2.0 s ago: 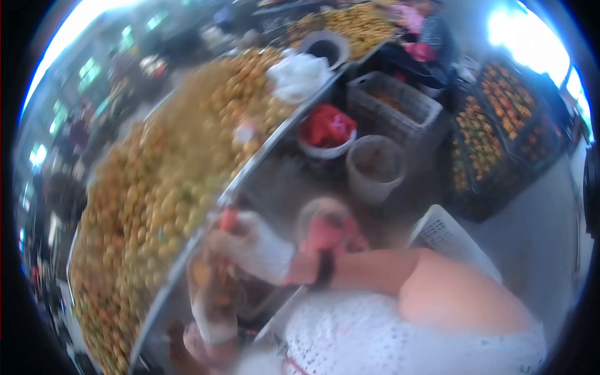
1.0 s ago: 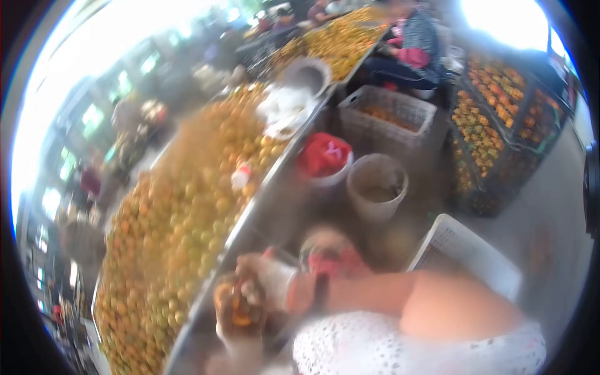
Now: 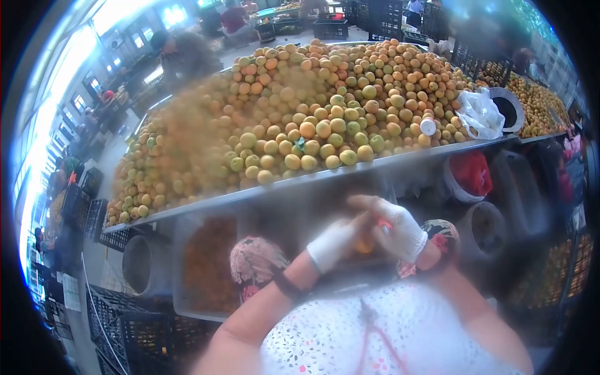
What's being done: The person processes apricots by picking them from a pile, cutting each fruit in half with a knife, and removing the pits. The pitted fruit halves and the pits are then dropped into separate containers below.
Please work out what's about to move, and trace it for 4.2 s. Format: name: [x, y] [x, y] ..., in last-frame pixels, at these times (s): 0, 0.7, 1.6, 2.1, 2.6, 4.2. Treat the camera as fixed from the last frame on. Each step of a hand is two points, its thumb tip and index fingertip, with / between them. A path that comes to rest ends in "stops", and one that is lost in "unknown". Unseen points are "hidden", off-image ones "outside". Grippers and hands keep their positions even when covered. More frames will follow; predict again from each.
red-handled knife: [383, 226] [396, 194] [380, 178] [390, 177] [383, 195] [374, 205]
orange apricot: [363, 244] [189, 240] hidden hidden hidden hidden
large yellow apricot: hidden hidden hidden [293, 125] [355, 179] [370, 205]
left hand: [369, 214]/[372, 233] [182, 217]/[177, 218] [286, 103]/[287, 92] [287, 123]/[291, 114] [331, 166]/[353, 150] [367, 203]/[373, 190]
right hand: [369, 222]/[357, 205] [375, 202]/[379, 204] [378, 185]/[380, 186] [386, 187]/[382, 187] [382, 208]/[381, 199] [378, 207]/[367, 208]

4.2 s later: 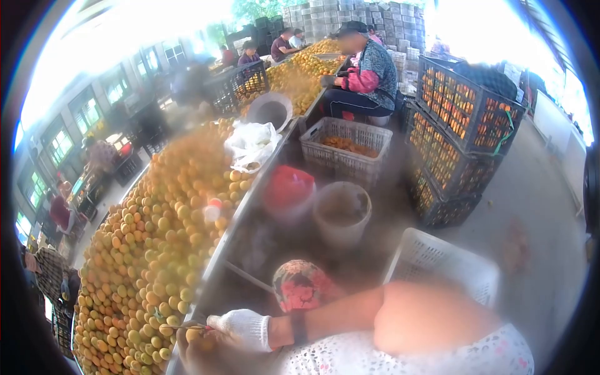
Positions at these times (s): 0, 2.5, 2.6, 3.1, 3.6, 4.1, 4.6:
red-handled knife: [208, 327] hidden hidden hidden [169, 333] [174, 357] [161, 327]
large yellow apricot: [198, 337] [187, 318] [192, 316] [191, 326] [192, 355] [190, 368] [185, 358]
left hand: [193, 339]/[191, 325] [187, 326]/[187, 312] [177, 323]/[205, 309] [171, 333]/[194, 321] [201, 358]/[176, 335] [173, 363]/[188, 347] [172, 370]/[182, 353]
right hand: [210, 327]/[207, 333] [226, 318]/[224, 323] [219, 338]/[222, 330] [223, 344]/[223, 333] [177, 348]/[181, 348] [184, 368]/[177, 364] [167, 345]/[170, 341]

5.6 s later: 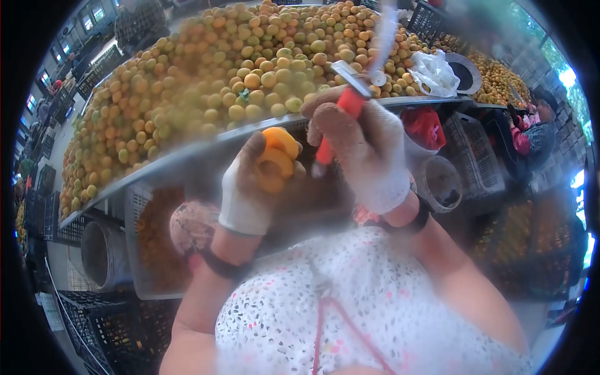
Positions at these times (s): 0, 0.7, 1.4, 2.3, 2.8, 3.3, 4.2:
red-handled knife: [356, 89] [382, 127] [389, 114] [376, 106] [336, 127] [296, 137] [282, 125]
large yellow apricot: [277, 159] [270, 154] [291, 156] [288, 144] [163, 173] hidden hidden
left hand: [255, 134]/[285, 139] [248, 126]/[278, 127] [294, 138]/[301, 139] [282, 118]/[286, 118] [151, 157]/[156, 151] [134, 148]/[126, 142] [204, 147]/[207, 122]
right hand: [324, 109]/[311, 113] [306, 123]/[313, 152] [361, 85]/[344, 123] [348, 86]/[344, 129] [314, 136]/[314, 133] [291, 148]/[292, 144] [290, 134]/[285, 133]

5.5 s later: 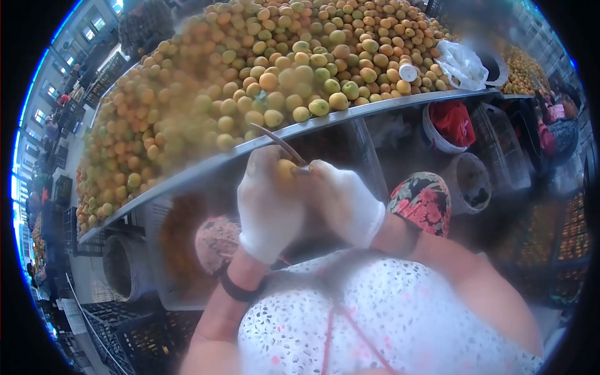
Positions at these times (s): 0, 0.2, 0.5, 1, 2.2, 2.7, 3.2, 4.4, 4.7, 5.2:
red-handled knife: [304, 166] [305, 162] [316, 172] [326, 183] [327, 163] [324, 163] [368, 146] [352, 144] [348, 170] [353, 152]
small orange apricot: [285, 172] [281, 172] [279, 165] [300, 174] [324, 149] [323, 152] [355, 169] [326, 178] [329, 200] [300, 200]
left hand: [288, 181]/[285, 159] [292, 191]/[294, 156] [285, 177]/[287, 145] [309, 190]/[304, 152] [329, 152]/[327, 148] [308, 150]/[321, 150] [347, 174]/[344, 147] [299, 171]/[325, 180] [329, 207]/[336, 197] [256, 197]/[279, 165]
right hand: [297, 182]/[306, 183] [314, 159]/[321, 196] [318, 184]/[315, 189] [330, 208]/[337, 203] [329, 186]/[335, 179] [324, 188]/[332, 182] [363, 177]/[365, 152] [342, 162]/[330, 155] [338, 203]/[333, 183] [334, 169]/[339, 154]

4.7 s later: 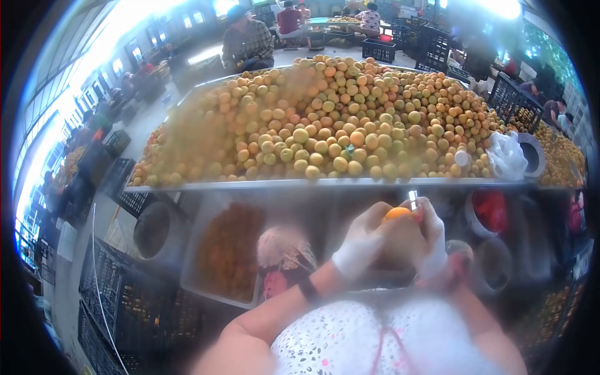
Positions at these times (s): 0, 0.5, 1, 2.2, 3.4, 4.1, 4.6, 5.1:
red-handled knife: [413, 202] [418, 193] [373, 202] hidden [335, 234] [324, 209] [325, 207] [354, 199]
small orange apricot: [397, 217] [379, 215] [363, 210] [331, 260] hidden hidden hidden [273, 210]
left hand: [399, 218]/[401, 219] [355, 203]/[371, 190] [352, 190]/[370, 187] [310, 233]/[321, 199] [334, 226]/[335, 208] [321, 214]/[326, 200] [315, 210]/[319, 194] [265, 219]/[271, 211]
right hand: [403, 219]/[402, 208] [405, 200]/[409, 193] [365, 218]/[369, 201] [340, 216]/[332, 207] [345, 242]/[327, 227] [328, 222]/[317, 213] [324, 214]/[316, 211] [354, 210]/[348, 206]

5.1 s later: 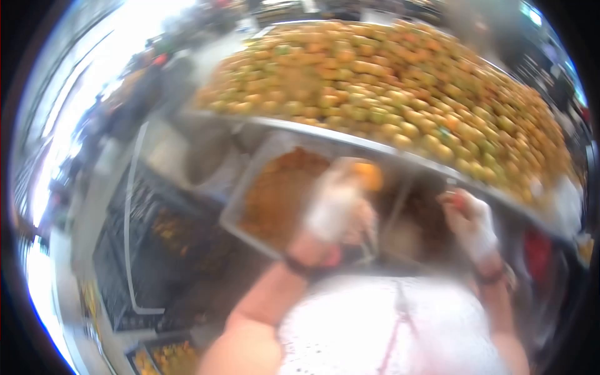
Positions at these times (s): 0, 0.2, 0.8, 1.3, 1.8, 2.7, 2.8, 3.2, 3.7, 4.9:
red-handled knife: [454, 194] [464, 208] [476, 206] [478, 192] [475, 191] [488, 204] [500, 203] [495, 220] [488, 213] [488, 218]
small orange apricot: [367, 176] [290, 171] hidden hidden hidden hidden hidden hidden hidden hidden
yellow-orange apricot: hidden hidden hidden [332, 78] [451, 175] [485, 200] [486, 198] [492, 195] [500, 198] [494, 197]
left hand: [355, 184]/[364, 176] [288, 168]/[294, 162] [323, 93]/[316, 83] [327, 77]/[330, 70] [448, 189]/[457, 156] [477, 220]/[494, 186] [478, 218]/[497, 185] [491, 206]/[497, 175] [501, 214]/[507, 183] [493, 187]/[495, 200]
right hand: [450, 206]/[446, 199] [466, 222]/[468, 210] [473, 216]/[475, 210] [471, 201]/[473, 198] [474, 204]/[473, 205] [487, 213]/[481, 213] [500, 210]/[487, 218] [490, 236]/[482, 235] [483, 238]/[480, 236] [483, 230]/[487, 231]

